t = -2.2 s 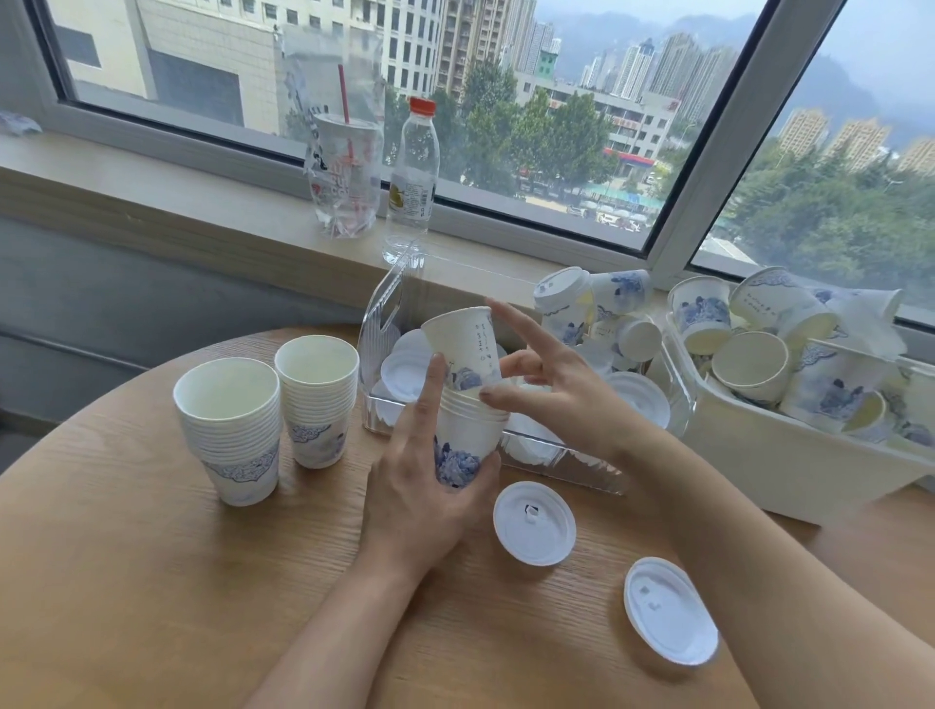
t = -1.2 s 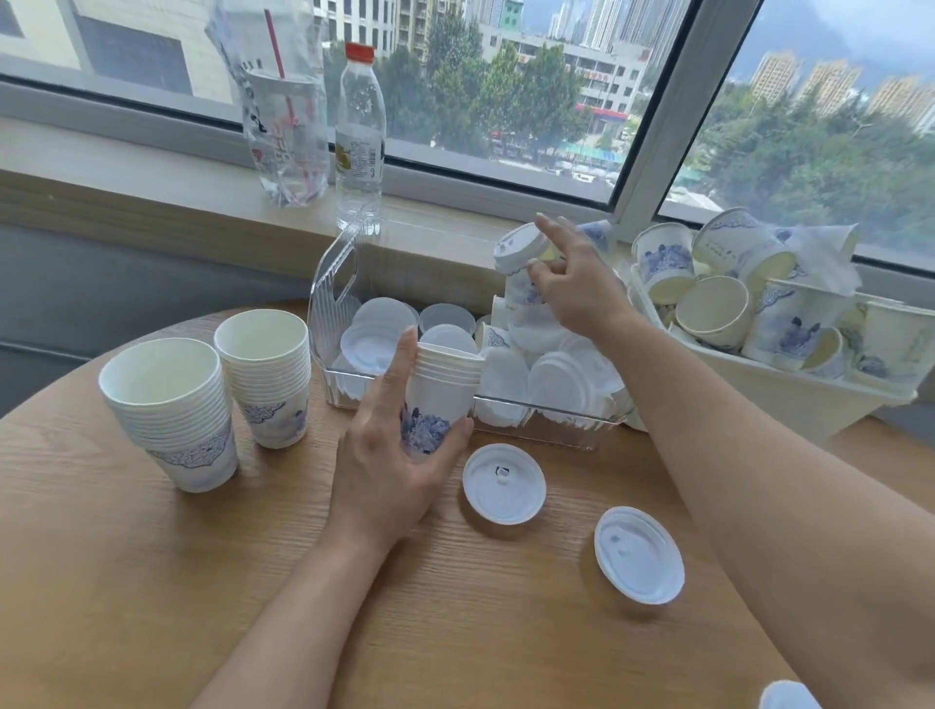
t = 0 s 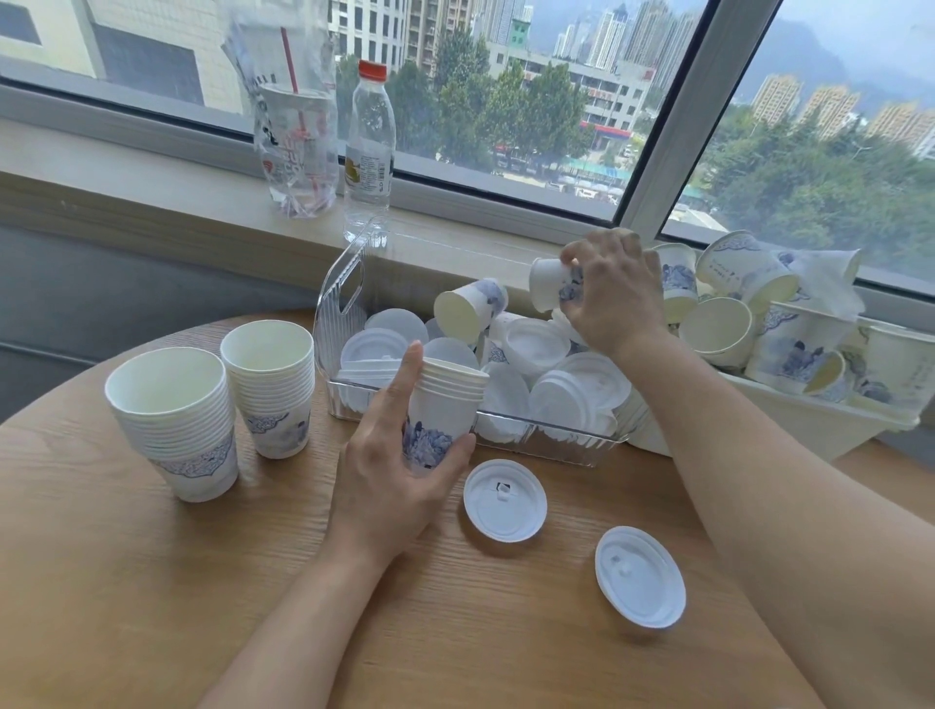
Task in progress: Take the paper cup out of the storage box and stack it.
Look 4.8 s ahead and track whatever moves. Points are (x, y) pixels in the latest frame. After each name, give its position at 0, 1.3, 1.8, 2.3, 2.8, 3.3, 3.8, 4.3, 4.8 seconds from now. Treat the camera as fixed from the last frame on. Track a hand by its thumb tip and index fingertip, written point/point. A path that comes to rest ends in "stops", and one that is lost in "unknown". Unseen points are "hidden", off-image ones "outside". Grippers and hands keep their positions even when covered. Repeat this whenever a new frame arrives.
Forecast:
stack of blue-patterned paper cups: (440, 414) (420, 406) (420, 405) (424, 406) (450, 416) (440, 412) (444, 410) (444, 416) (446, 422)
blue-patterned paper cup: (557, 284) (428, 358) hidden hidden hidden hidden hidden hidden hidden
blue-patterned paper cup: (470, 308) (470, 308) (435, 320) (457, 285) (465, 361) hidden hidden hidden hidden
blue-patterned paper cup: (590, 310) (590, 310) (590, 310) (590, 310) (590, 310) (590, 310) (583, 308) (488, 309) (455, 328)
left hand: (471, 439)/(412, 343) (454, 421)/(389, 341) (451, 425)/(387, 340) (454, 428)/(392, 340) (473, 451)/(425, 348) (464, 441)/(416, 347) (469, 442)/(421, 350) stops
right hand: (570, 293)/(570, 260) (465, 358)/(450, 348) (472, 327)/(447, 325) (473, 286)/(495, 269) (481, 350)/(483, 320) (491, 355)/(504, 319) (585, 318)/(598, 276) (517, 323)/(524, 294) (473, 361)/(483, 275)

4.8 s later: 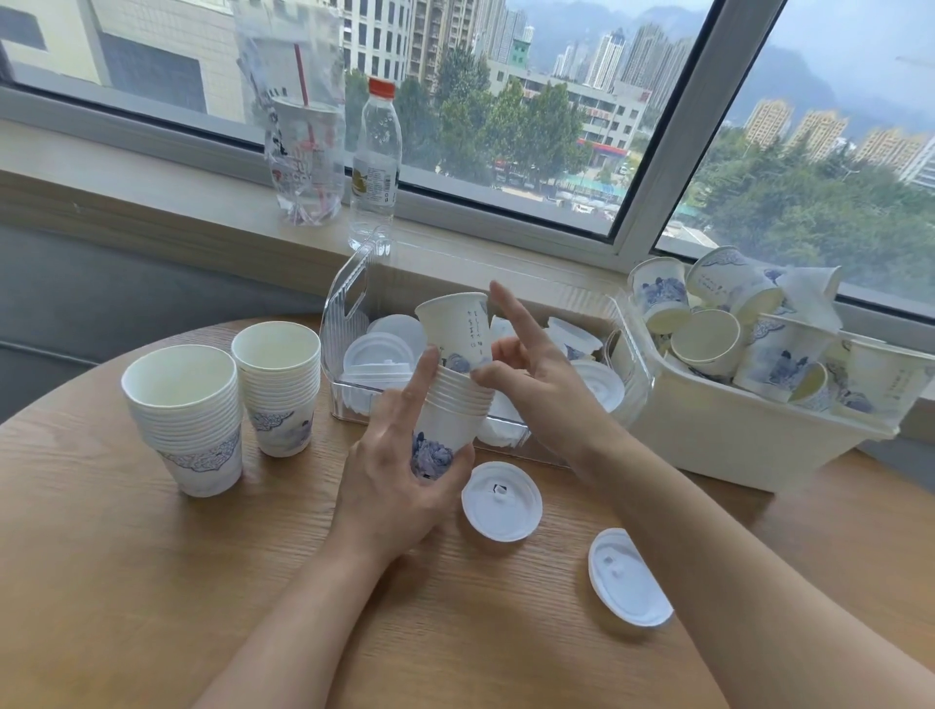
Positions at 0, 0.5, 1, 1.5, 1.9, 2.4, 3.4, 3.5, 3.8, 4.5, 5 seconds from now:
stack of blue-patterned paper cups: (447, 422) (428, 406) (434, 401) (432, 403) (431, 403) (426, 403) (453, 407) (453, 406) (455, 405) (465, 401) (464, 400)
blue-patterned paper cup: (459, 332) (438, 356) hidden hidden hidden hidden hidden hidden hidden hidden hidden
blue-patterned paper cup: hidden hidden hidden hidden hidden (505, 325) (460, 350) (456, 351) (457, 356) hidden hidden
white plastic cup lid: hidden hidden hidden hidden hidden hidden hidden hidden hidden (511, 395) (506, 430)
white plastic cup lid: hidden hidden hidden hidden hidden hidden hidden hidden hidden (530, 374) (553, 388)
left hand: (468, 449)/(426, 348) (456, 431)/(396, 340) (456, 432)/(403, 341) (453, 432)/(403, 343) (455, 432)/(403, 341) (457, 431)/(404, 338) (454, 442)/(418, 348) (452, 441)/(416, 347) (455, 440)/(419, 352) (462, 442)/(425, 351) (463, 440)/(421, 349)
right hand: (474, 365)/(485, 283) (476, 386)/(461, 345) (521, 358)/(510, 327) (503, 369)/(500, 330) (535, 384)/(511, 364) (505, 346)/(526, 314) (504, 333)/(468, 326) (497, 336)/(465, 331) (484, 350)/(477, 336) (550, 366)/(559, 345) (548, 357)/(554, 354)

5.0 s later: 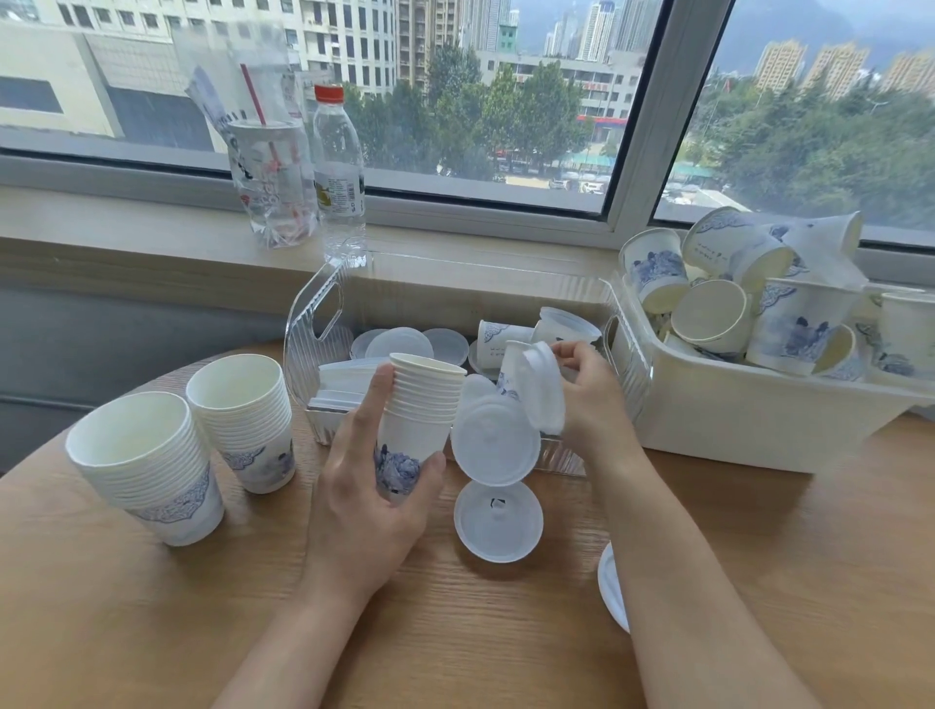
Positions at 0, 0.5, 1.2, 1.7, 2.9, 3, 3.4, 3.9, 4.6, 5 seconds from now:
stack of blue-patterned paper cups: (416, 424) (419, 427) (411, 425) (341, 461) (330, 443) stops
stack of blue-patterned paper cups: (150, 466) (150, 466) (150, 466) (150, 466) (170, 471) (174, 469) (173, 471) stops
blue-patterned paper cup: (522, 368) (484, 323) (427, 350) hidden hidden hidden hidden hidden hidden hidden
blue-patterned paper cup: (562, 333) (562, 333) (562, 333) (562, 333) (562, 333) (562, 333) (562, 333) (562, 333) (545, 344) (538, 352)
white plastic cup lid: (494, 440) (499, 514) stops
white plastic cup lid: (544, 387) (637, 569) stops
left hand: (441, 460)/(386, 366) (441, 465)/(391, 370) (434, 456)/(380, 369) (371, 500)/(295, 409) (245, 494)/(113, 445) (247, 494)/(120, 442) (246, 490)/(97, 441) (381, 453)/(340, 382) (460, 417)/(454, 384) (462, 417)/(453, 381)
right hand: (535, 355)/(542, 351) (523, 324)/(521, 323) (462, 330)/(458, 307) (362, 416)/(355, 391) (320, 490)/(362, 424) (321, 491)/(356, 429) (333, 491)/(364, 432) (466, 476)/(481, 430) (550, 365)/(540, 321) (538, 367)/(548, 327)

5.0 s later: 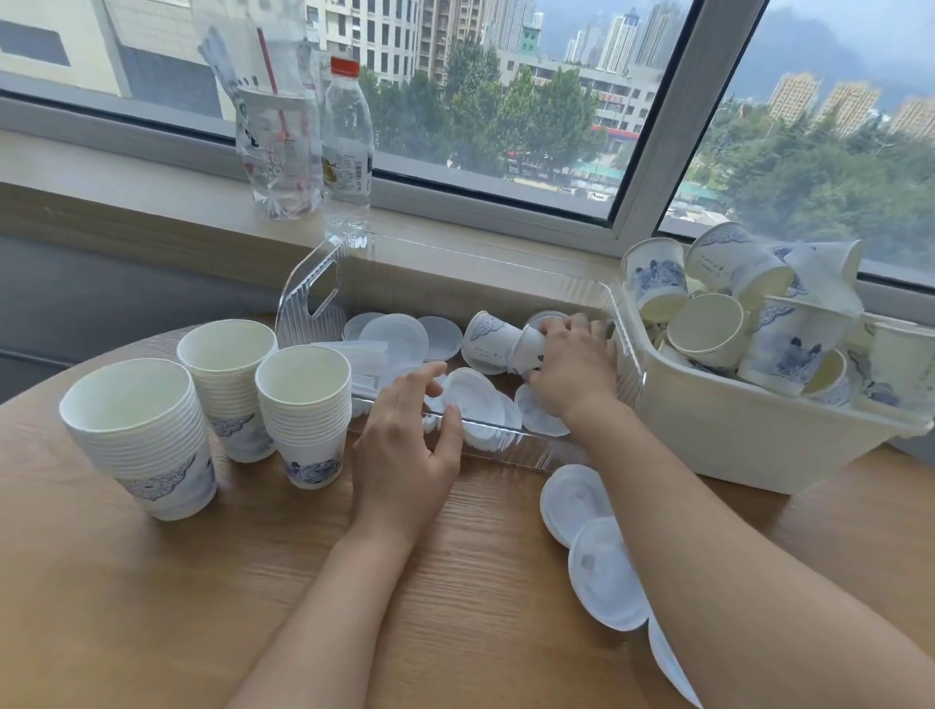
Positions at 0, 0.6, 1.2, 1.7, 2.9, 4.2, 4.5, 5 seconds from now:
blue-patterned paper cup: (532, 351) (478, 349) (435, 363) (440, 368) (719, 393) (784, 405) (803, 408) (783, 393)
blue-patterned paper cup: (491, 341) (493, 339) (495, 338) (508, 306) (724, 335) hidden hidden hidden
blue-patterned paper cup: (898, 367) (898, 367) (898, 367) (898, 367) (898, 367) outside (856, 326) (767, 340)
left hand: (450, 407)/(444, 370) (489, 409)/(414, 332) (453, 388)/(397, 317) (462, 395)/(405, 320) (742, 427)/(690, 305) (778, 449)/(823, 338) (805, 455)/(830, 334) (786, 438)/(809, 308)
right hand: (531, 366)/(544, 326) (467, 357)/(496, 302) (499, 341)/(499, 309) (505, 345)/(530, 274) (809, 355)/(764, 314) outside outside (852, 360)/(851, 353)

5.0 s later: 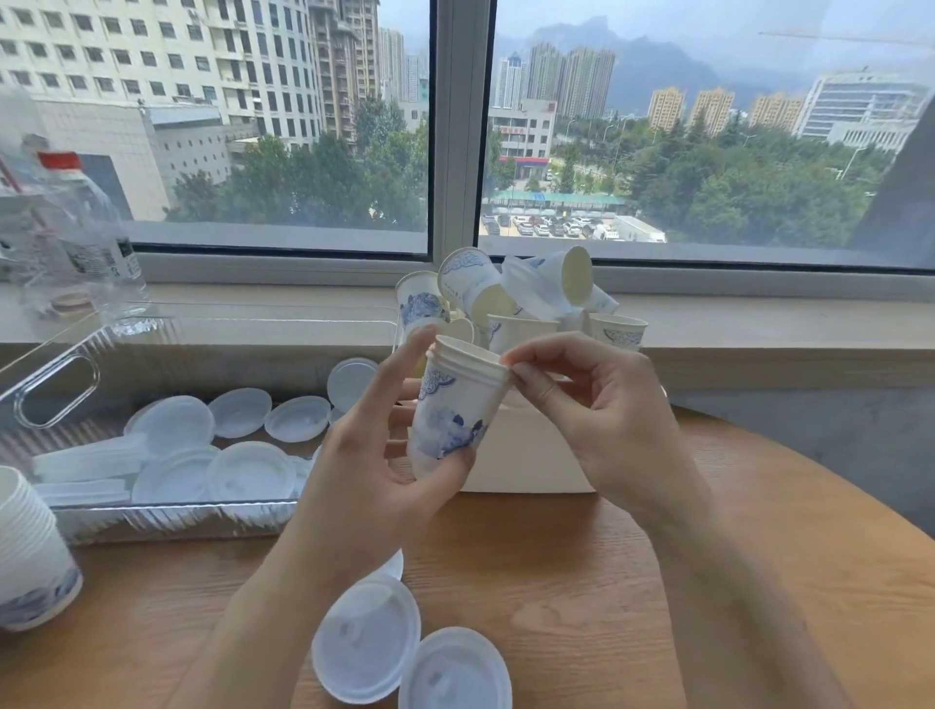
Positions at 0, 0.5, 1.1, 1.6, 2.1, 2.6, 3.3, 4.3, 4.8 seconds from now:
blue-patterned paper cup: (454, 414) (448, 432) (453, 438) (452, 439) (462, 440) (464, 442) (478, 450) (555, 532) (577, 556)
blue-patterned paper cup: (519, 333) (519, 333) (536, 338) (499, 355) (483, 380) hidden hidden hidden hidden
blue-patterned paper cup: (560, 276) (560, 276) (560, 276) (560, 276) (560, 276) (560, 276) hidden (660, 511) (658, 498)
left hand: (469, 457)/(438, 331) (465, 471)/(453, 358) (463, 487)/(466, 367) (465, 475)/(461, 361) (476, 483)/(464, 351) (480, 482)/(466, 366) (490, 489)/(474, 367) (558, 567)/(570, 451) (574, 595)/(606, 484)
right hand: (513, 368)/(504, 363) (548, 365)/(549, 304) (587, 328)/(578, 335) (552, 343)/(541, 350) (517, 382)/(523, 370) (518, 380)/(527, 365) (596, 389)/(612, 341) (691, 493)/(690, 489) (704, 485)/(702, 474)

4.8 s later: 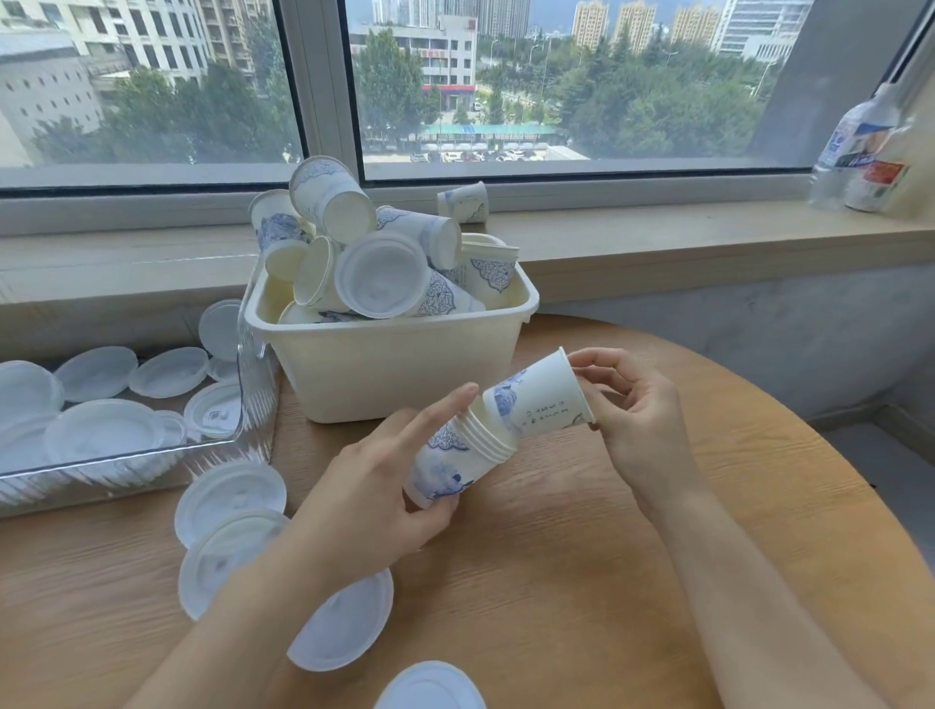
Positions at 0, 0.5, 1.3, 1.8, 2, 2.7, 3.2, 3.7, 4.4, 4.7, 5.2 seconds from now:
blue-patterned paper cup: (450, 459) (452, 451) (414, 235) (401, 112) (402, 118) (361, 100) (310, 70) (196, 168) (186, 265) (174, 298) (174, 320)
blue-patterned paper cup: (538, 398) (494, 402) hidden hidden hidden hidden hidden hidden hidden hidden hidden
blue-patterned paper cup: (463, 203) (463, 203) (463, 203) (460, 184) (459, 195) (456, 202) outside (279, 121) hidden hidden hidden
blue-patterned paper cup: (332, 197) (332, 197) (332, 197) (332, 197) (332, 197) (332, 197) (332, 197) (332, 197) (332, 197) (321, 190) (181, 171)
left hand: (453, 496)/(470, 387) (456, 489)/(460, 372) (436, 289)/(422, 124) (397, 143)/(434, 22) (396, 145)/(437, 40) (358, 133)/(385, 3) (319, 125)/outside (239, 253)/outside (231, 317)/(135, 150) (219, 342)/(117, 198) (219, 363)/(116, 223)
right hand: (568, 376)/(569, 368) (526, 390)/(513, 382) (513, 166)/(509, 167) (479, 176)/(484, 165) (480, 188)/(478, 182) (485, 189)/(469, 189) outside (332, 114)/(287, 111) (310, 188)/(326, 144) (309, 209)/(332, 161) (196, 190)/(213, 142)

